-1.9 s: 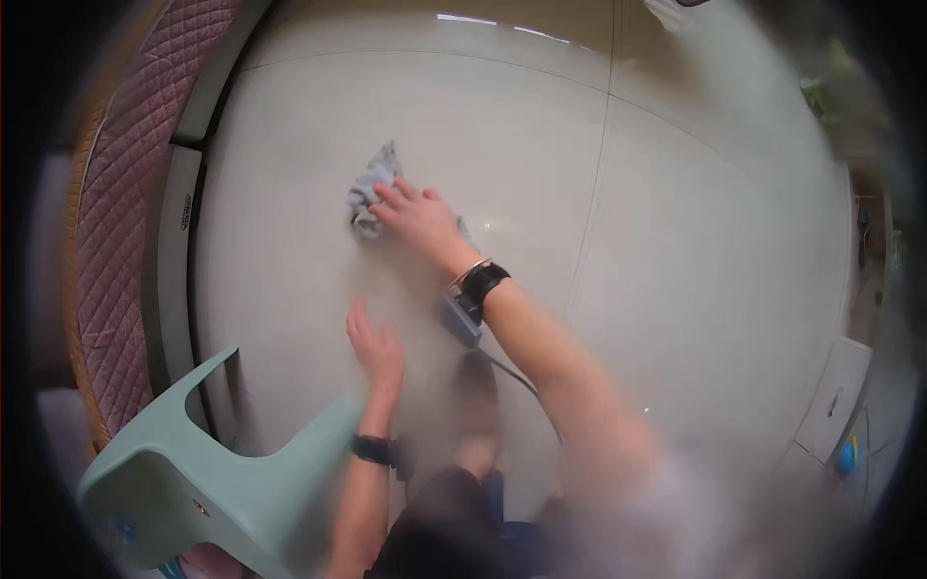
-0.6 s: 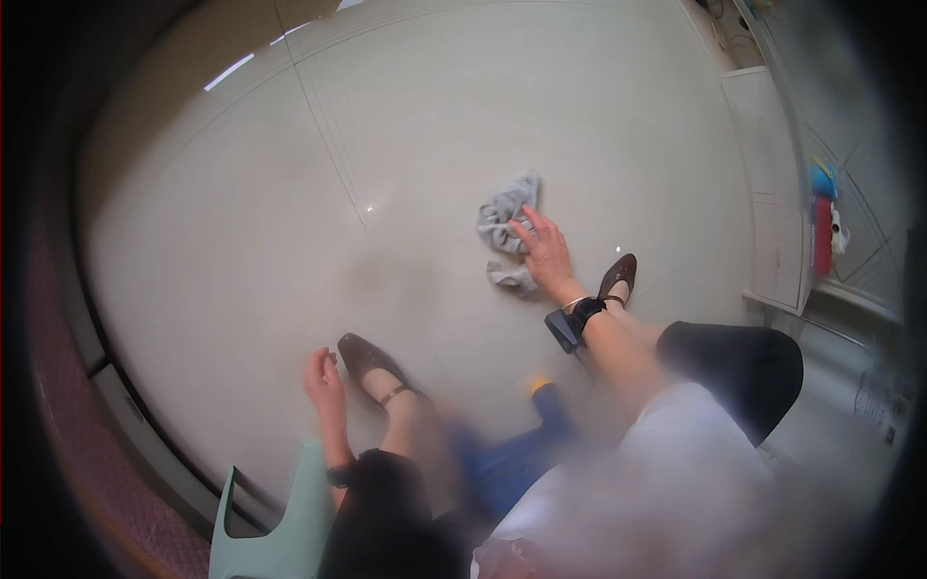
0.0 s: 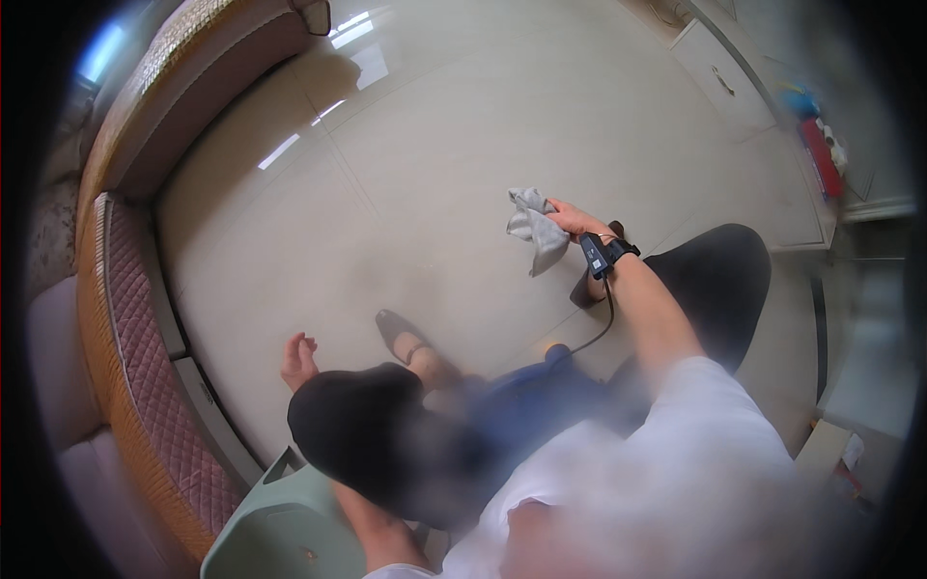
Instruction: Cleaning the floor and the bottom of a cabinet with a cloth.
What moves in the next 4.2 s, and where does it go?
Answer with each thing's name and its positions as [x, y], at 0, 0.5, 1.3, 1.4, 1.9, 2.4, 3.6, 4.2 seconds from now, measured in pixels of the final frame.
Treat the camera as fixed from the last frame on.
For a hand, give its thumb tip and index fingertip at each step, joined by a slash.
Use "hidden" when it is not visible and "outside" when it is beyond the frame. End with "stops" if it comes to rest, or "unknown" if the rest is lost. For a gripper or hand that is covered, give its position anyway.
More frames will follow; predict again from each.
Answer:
gray cleaning cloth: [536, 227] [514, 193] [531, 171] [529, 170] [525, 179] [528, 223] [485, 210] [482, 256]
left hand: [301, 344]/[303, 335] [204, 363]/[215, 327] [560, 236]/[533, 208] [563, 256]/[549, 244] [581, 242]/[563, 240] [499, 211]/[521, 202] [418, 162]/[388, 134] [483, 293]/[485, 298]
right hand: [535, 219]/[530, 203] [518, 146]/[498, 156] [578, 194]/[560, 152] [566, 183]/[554, 145] [551, 160]/[540, 128] [540, 204]/[515, 178] [535, 178]/[522, 186] [516, 233]/[493, 238]

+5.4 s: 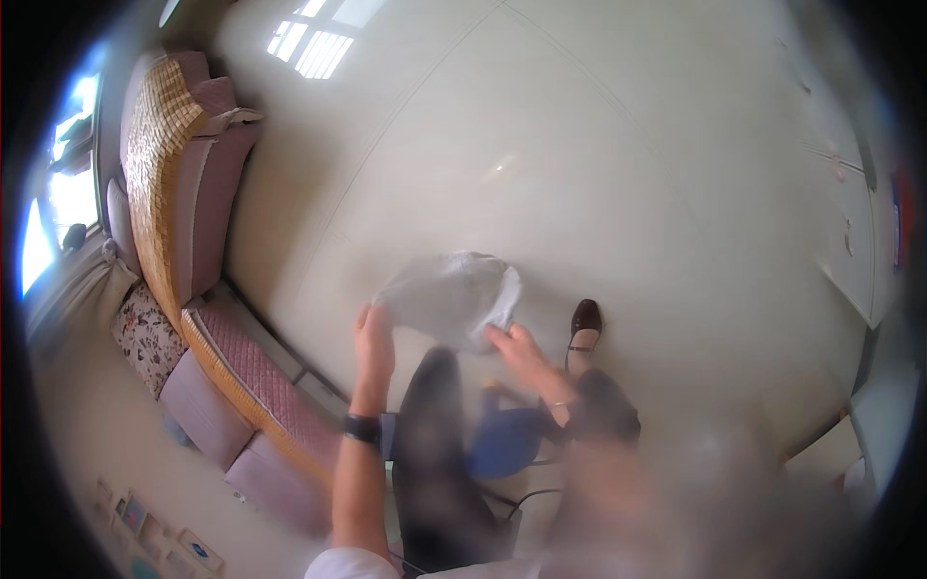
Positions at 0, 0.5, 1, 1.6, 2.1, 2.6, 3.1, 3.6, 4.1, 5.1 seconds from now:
gray cleaning cloth: [452, 297] [439, 189] [285, 54] [329, 78] [356, 103] [281, 104] [329, 148] [281, 183] [273, 205] [282, 70]
left hand: [381, 309]/[392, 305] [375, 207]/[387, 211] [249, 128]/[256, 125] [298, 114]/[303, 118] [365, 129]/[350, 107] [294, 125]/[277, 116] [342, 175]/[323, 161] [288, 185]/[275, 192] [275, 204]/[266, 215] [293, 74]/[274, 80]
right hand: [482, 338]/[480, 334] [504, 197]/[507, 197] [325, 42]/[337, 41] [361, 48]/[369, 49] [381, 115]/[354, 107] [295, 104]/[281, 109] [352, 136]/[331, 139] [344, 103]/[337, 104] [349, 97]/[341, 99] [347, 73]/[332, 69]

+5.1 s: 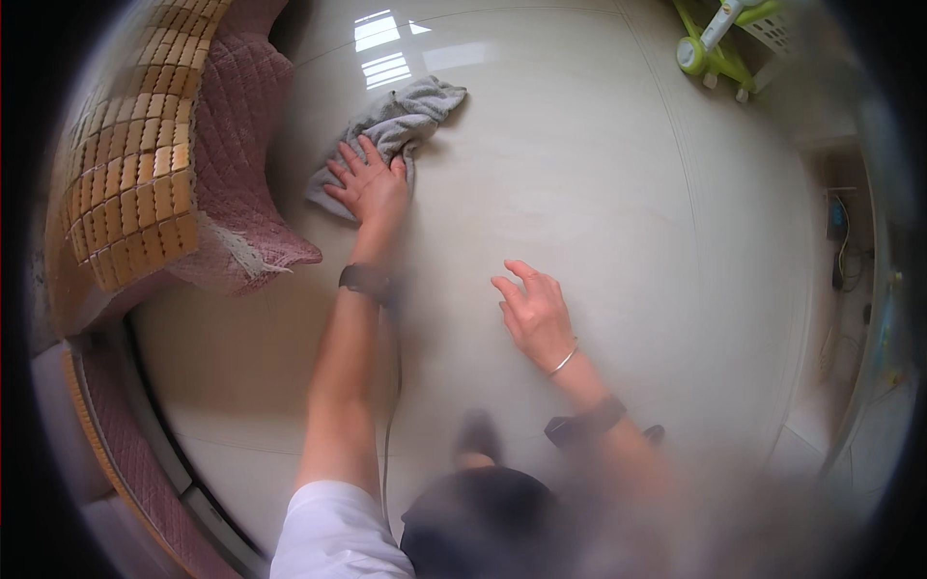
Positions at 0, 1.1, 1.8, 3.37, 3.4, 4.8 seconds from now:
gray cleaning cloth: [388, 138] [616, 139] [676, 383] [667, 340] [671, 347] [699, 181]
left hand: [398, 165]/[363, 140] [600, 207]/[601, 157] [613, 401]/[644, 388] [649, 327]/[671, 311] [651, 331]/[676, 319] [706, 203]/[695, 166]
right hand: [507, 305]/[496, 281] [611, 126]/[611, 101] [657, 410]/[680, 377] [666, 370]/[667, 347] [671, 379]/[671, 357] [694, 237]/[707, 214]

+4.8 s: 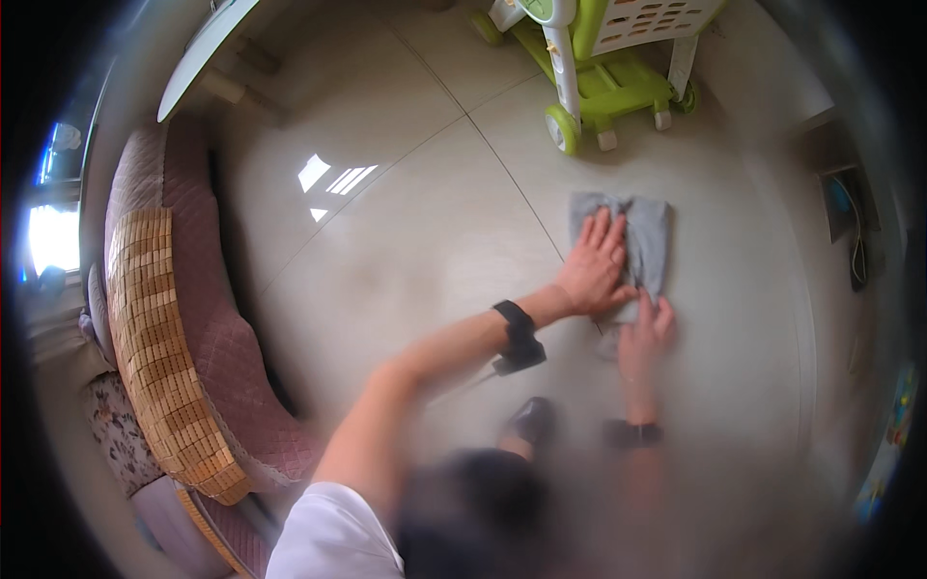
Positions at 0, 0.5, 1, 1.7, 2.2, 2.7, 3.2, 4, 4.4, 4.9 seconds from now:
gray cleaning cloth: [623, 258] [523, 239] [485, 127] [609, 243] [638, 209] [685, 323] [668, 167] [719, 381] [747, 338] [742, 473]
left hand: [631, 287]/[614, 241] [531, 270]/[519, 230] [510, 130]/[493, 101] [622, 280]/[614, 230] [654, 212]/[638, 162] [670, 346]/[696, 308] [694, 173]/[677, 130] [661, 399]/[694, 369] [659, 376]/[689, 359] [658, 371]/[680, 352]
right hand: [630, 323]/[641, 293] [539, 308]/[539, 277] [540, 304]/[539, 288] [646, 365]/[647, 352] [645, 387]/[645, 380] [649, 378]/[670, 360] [635, 350]/[644, 339] [681, 364]/[713, 359] [726, 338]/[741, 318] [735, 444]/[751, 450]

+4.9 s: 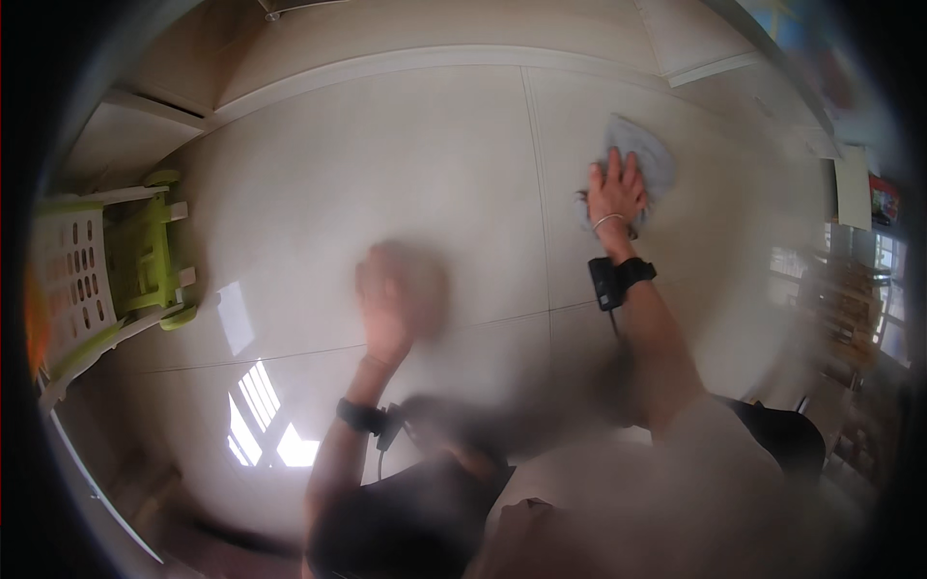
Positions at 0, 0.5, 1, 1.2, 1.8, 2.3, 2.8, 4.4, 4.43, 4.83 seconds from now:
gray cleaning cloth: [630, 174] [499, 259] [690, 244] [532, 222] [622, 102] [663, 167] [671, 225] [639, 184] [628, 177] [650, 121]
left hand: [408, 287]/[394, 256] [401, 279]/[397, 251] [389, 297]/[385, 276] [384, 276]/[384, 254] [266, 411]/[253, 393] outside [817, 136]/[815, 113] [614, 197]/[620, 167] [595, 186]/[599, 154] [623, 124]/[632, 96]
right hand: [584, 173]/[606, 152] [501, 303]/[482, 292] [656, 224]/[676, 220] [492, 273]/[497, 236] [625, 133]/[617, 114] [661, 202]/[650, 190] [663, 252]/[665, 233] [629, 223]/[638, 196] [619, 210]/[626, 184] [643, 136]/[642, 121]

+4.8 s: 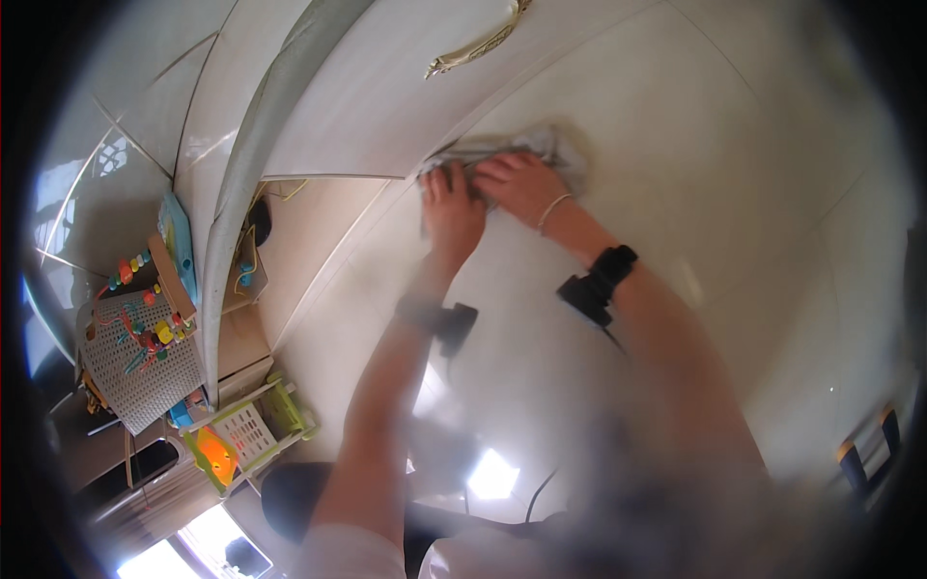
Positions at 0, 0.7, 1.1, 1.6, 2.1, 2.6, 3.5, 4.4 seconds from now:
gray cleaning cloth: [504, 159] [576, 120] [454, 204] [455, 231] [532, 112] [403, 230] [371, 273] [559, 158]
left hand: [474, 197]/[456, 162] [541, 127]/[538, 96] [426, 238]/[415, 217] [416, 233]/[403, 217] [488, 124]/[496, 125] [374, 244]/[379, 251] [355, 281]/[358, 277] [503, 166]/[508, 165]
right hand: [498, 195]/[484, 179] [560, 131]/[555, 112] [443, 238]/[442, 216] [430, 198]/[437, 196] [534, 51]/[540, 72] [394, 191]/[402, 182] [350, 251]/[359, 243] [562, 99]/[558, 114]

